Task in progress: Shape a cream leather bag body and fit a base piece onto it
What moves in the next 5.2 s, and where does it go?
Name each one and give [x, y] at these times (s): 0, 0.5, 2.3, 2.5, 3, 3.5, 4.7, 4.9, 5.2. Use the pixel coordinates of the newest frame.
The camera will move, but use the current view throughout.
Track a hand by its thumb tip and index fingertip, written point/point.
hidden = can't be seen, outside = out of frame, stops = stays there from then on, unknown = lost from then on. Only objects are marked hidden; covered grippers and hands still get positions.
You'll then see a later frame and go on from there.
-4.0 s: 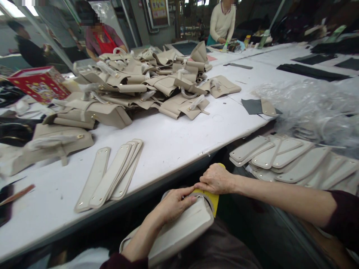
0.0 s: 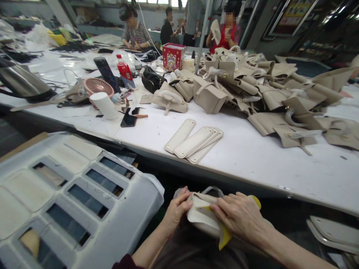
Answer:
cream leather bag body: [216, 224] [228, 224] [231, 218] [232, 219] [232, 220] [226, 220] stops
yellow forked scraper tool: [229, 226] [222, 206] hidden hidden [194, 193] [206, 188] [200, 188] stops
right hand: [214, 205]/[222, 210] [209, 186]/[217, 194] unknown

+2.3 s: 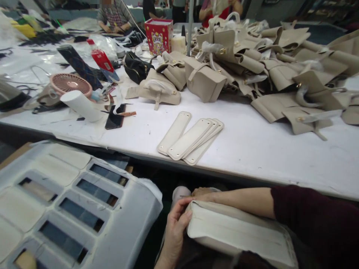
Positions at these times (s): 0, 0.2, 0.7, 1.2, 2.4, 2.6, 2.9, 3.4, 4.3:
cream leather bag body: [238, 233] [239, 234] [239, 236] [232, 238] [228, 232] [229, 233] [230, 233] [237, 237] [243, 244]
yellow forked scraper tool: hidden hidden [195, 196] [206, 198] [199, 197] [200, 198] [200, 199] [203, 203] [214, 211]
left hand: [190, 210]/[192, 201] [190, 211]/[192, 202] [190, 211]/[193, 203] [189, 213]/[193, 205] [189, 211]/[191, 200] [189, 210]/[191, 201] [190, 211]/[189, 198] [189, 213]/[188, 198] [194, 205]/[199, 197]

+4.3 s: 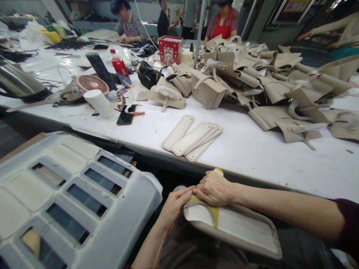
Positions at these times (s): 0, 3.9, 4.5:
cream leather bag body: [233, 226] [238, 223] [226, 221]
yellow forked scraper tool: [210, 200] [202, 236] [247, 239]
left hand: [192, 192]/[197, 188] [208, 185]/[206, 196] [182, 182]/[191, 178]
right hand: [195, 192]/[204, 196] [197, 223]/[186, 239] [248, 229]/[228, 237]

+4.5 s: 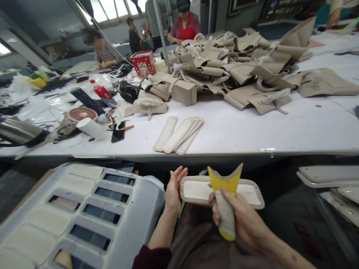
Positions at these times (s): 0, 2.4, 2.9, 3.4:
cream leather bag body: [216, 193] hidden [212, 193] [211, 180]
yellow forked scraper tool: [225, 197] [249, 139] stops
cream studded base piece: hidden hidden [276, 161] [222, 200]

